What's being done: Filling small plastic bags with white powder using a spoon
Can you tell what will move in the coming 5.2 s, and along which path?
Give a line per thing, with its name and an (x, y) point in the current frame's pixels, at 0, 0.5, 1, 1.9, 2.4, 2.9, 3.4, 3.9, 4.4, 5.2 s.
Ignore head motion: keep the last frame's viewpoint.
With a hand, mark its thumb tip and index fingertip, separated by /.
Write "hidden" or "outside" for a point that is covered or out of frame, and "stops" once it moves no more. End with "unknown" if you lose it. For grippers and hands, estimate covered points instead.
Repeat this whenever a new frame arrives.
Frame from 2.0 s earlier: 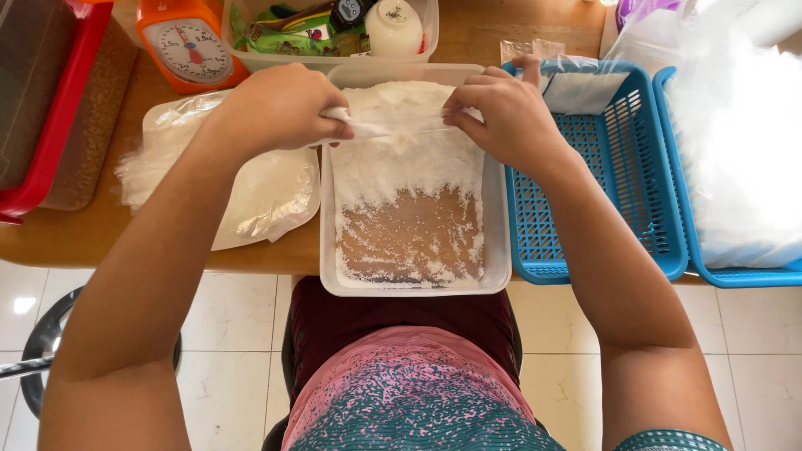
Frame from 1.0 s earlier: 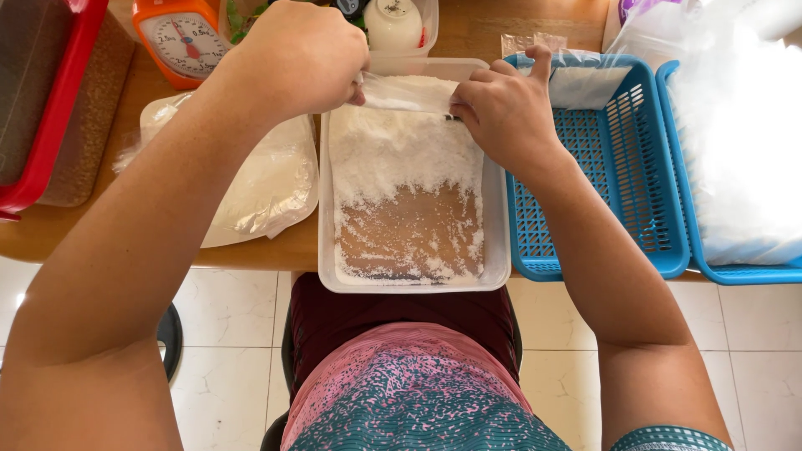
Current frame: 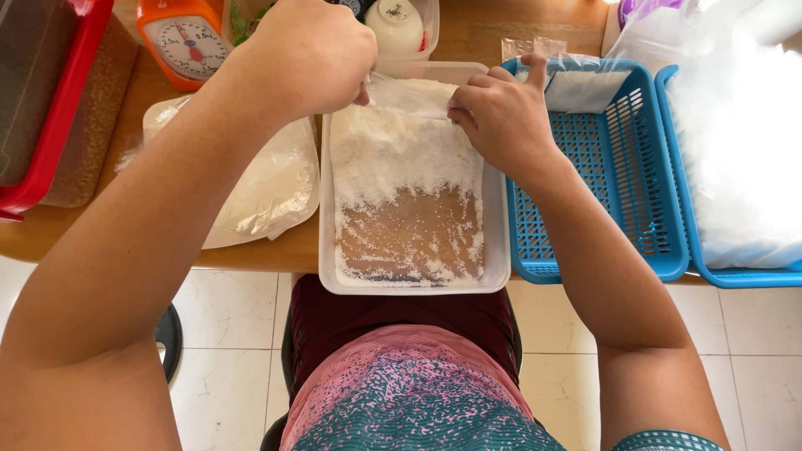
small clear plastic bag of white powder: (396, 95) (397, 92) (398, 94) (399, 94) (399, 95) (401, 94) (400, 94) (401, 93) (401, 94) (353, 136)
left hand: (346, 100)/(337, 98) (353, 97)/(331, 95) (354, 100)/(337, 87) (359, 103)/(343, 93) (345, 100)/(351, 108) (346, 98)/(345, 98) (358, 106)/(340, 81) (354, 104)/(340, 80) (359, 108)/(342, 78) (355, 153)/(368, 142)
right hand: (453, 109)/(460, 111) (454, 107)/(460, 107) (450, 104)/(460, 109) (450, 106)/(462, 110) (450, 107)/(463, 111) (452, 104)/(461, 108) (450, 105)/(462, 110) (452, 104)/(461, 110) (451, 106)/(461, 110) (447, 160)/(457, 119)

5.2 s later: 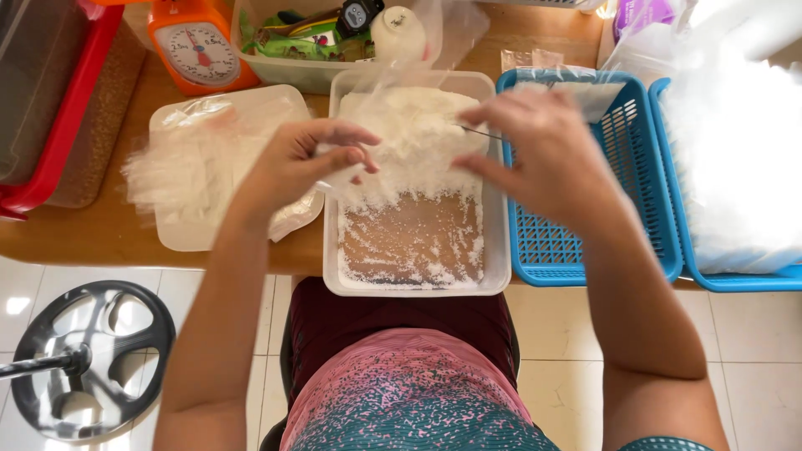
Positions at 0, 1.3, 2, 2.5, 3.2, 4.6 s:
small clear plastic bag of white powder: (361, 140) (432, 232) (422, 229) (425, 230) (416, 230) (362, 118)
left hand: (363, 157)/(375, 147) (443, 262)/(461, 228) (449, 261)/(459, 232) (447, 259)/(456, 244) (424, 248)/(434, 237) (345, 129)/(323, 118)
right hand: (452, 164)/(462, 125) (426, 256)/(432, 278) (408, 276)/(415, 277) (416, 276)/(415, 269) (411, 227)/(397, 192) (445, 116)/(450, 121)

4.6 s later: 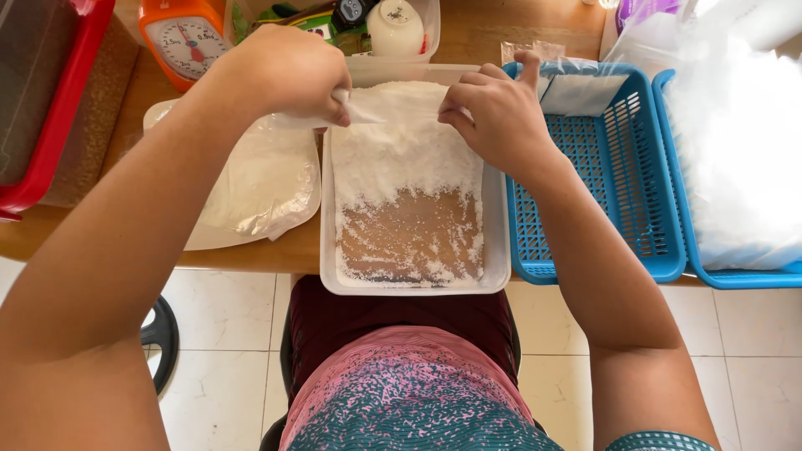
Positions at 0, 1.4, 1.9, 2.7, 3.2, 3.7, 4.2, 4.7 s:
small clear plastic bag of white powder: (361, 113) (396, 94) (400, 92) (400, 92) (401, 89) (399, 87) (399, 87) (391, 88)
left hand: (343, 125)/(321, 114) (323, 77)/(328, 86) (332, 71)/(338, 80) (330, 73)/(338, 82) (326, 75)/(338, 85) (349, 89)/(338, 78) (349, 92)/(341, 81) (337, 95)/(333, 77)

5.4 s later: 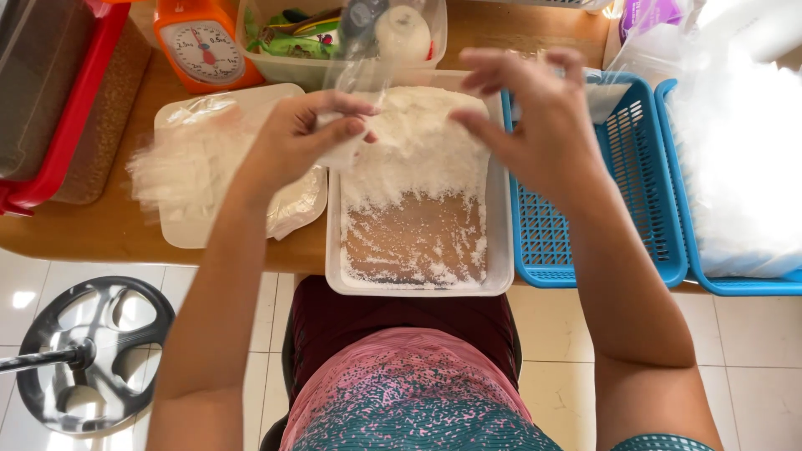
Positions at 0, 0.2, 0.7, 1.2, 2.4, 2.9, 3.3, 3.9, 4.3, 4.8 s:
small clear plastic bag of white powder: (347, 125) (403, 151) (434, 210) (442, 227) (426, 225) (431, 234) (435, 234) (424, 226) (427, 206) (361, 117)
left hand: (363, 126)/(372, 122) (416, 150)/(431, 131) (428, 176)/(477, 176) (438, 212)/(480, 190) (440, 235)/(451, 229) (453, 245)/(465, 232) (456, 257)/(461, 232) (434, 241)/(447, 231) (437, 231)/(454, 210) (369, 131)/(356, 144)
right hand: (451, 119)/(464, 62) (406, 213)/(423, 170) (413, 249)/(417, 263) (433, 252)/(433, 258) (430, 262)/(432, 272) (406, 284)/(416, 284) (419, 269)/(411, 281) (466, 243)/(416, 217) (456, 101)/(428, 77) (484, 58)/(494, 22)

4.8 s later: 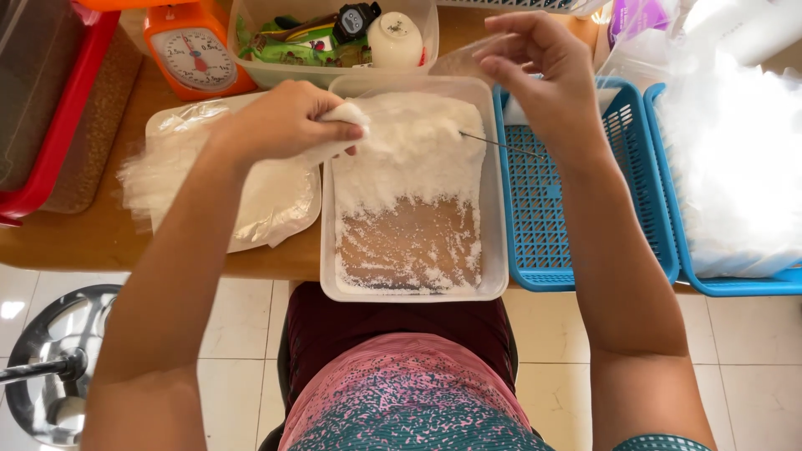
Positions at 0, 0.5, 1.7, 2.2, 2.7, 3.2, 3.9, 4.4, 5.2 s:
small clear plastic bag of white powder: (356, 121) (343, 111) (362, 102) (365, 99) (364, 96) (366, 92) (365, 94) (327, 94) (440, 208)
left hand: (364, 136)/(351, 149) (324, 119)/(299, 132) (291, 82)/(294, 106) (287, 78)/(300, 101) (291, 73)/(295, 93) (289, 73)/(298, 91) (288, 78)/(293, 97) (311, 115)/(312, 127) (433, 171)/(477, 177)
right hand: (478, 63)/(488, 27) (431, 107)/(435, 112) (417, 107)/(421, 110) (415, 107)/(424, 111) (417, 104)/(423, 108) (419, 104)/(424, 109) (417, 110)/(423, 115) (440, 92)/(469, 7) (419, 241)/(421, 262)

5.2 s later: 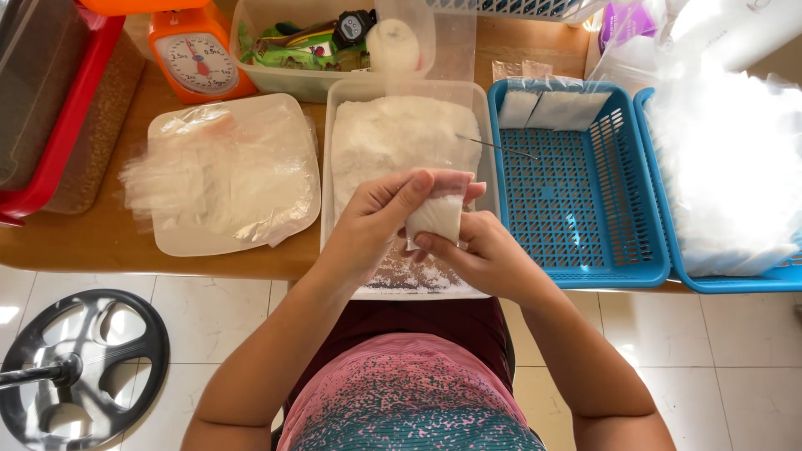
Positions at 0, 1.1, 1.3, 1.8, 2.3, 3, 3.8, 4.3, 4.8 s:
small clear plastic bag of white powder: (436, 207) (428, 248) (426, 246) (424, 243) (431, 239) (427, 245) (424, 250) (417, 243) (420, 245)
left hand: (429, 171)/(471, 176) (412, 200)/(467, 211) (412, 196)/(464, 208) (400, 191)/(456, 196) (422, 218)/(469, 202) (412, 211)/(462, 207) (417, 208)/(458, 226) (408, 193)/(448, 209) (412, 190)/(453, 207)
right hand: (416, 240)/(418, 261) (402, 296)/(407, 302) (407, 278)/(407, 300) (415, 264)/(404, 292) (423, 252)/(407, 277) (415, 255)/(413, 276) (399, 274)/(392, 267) (402, 289)/(402, 274) (408, 265)/(420, 276)

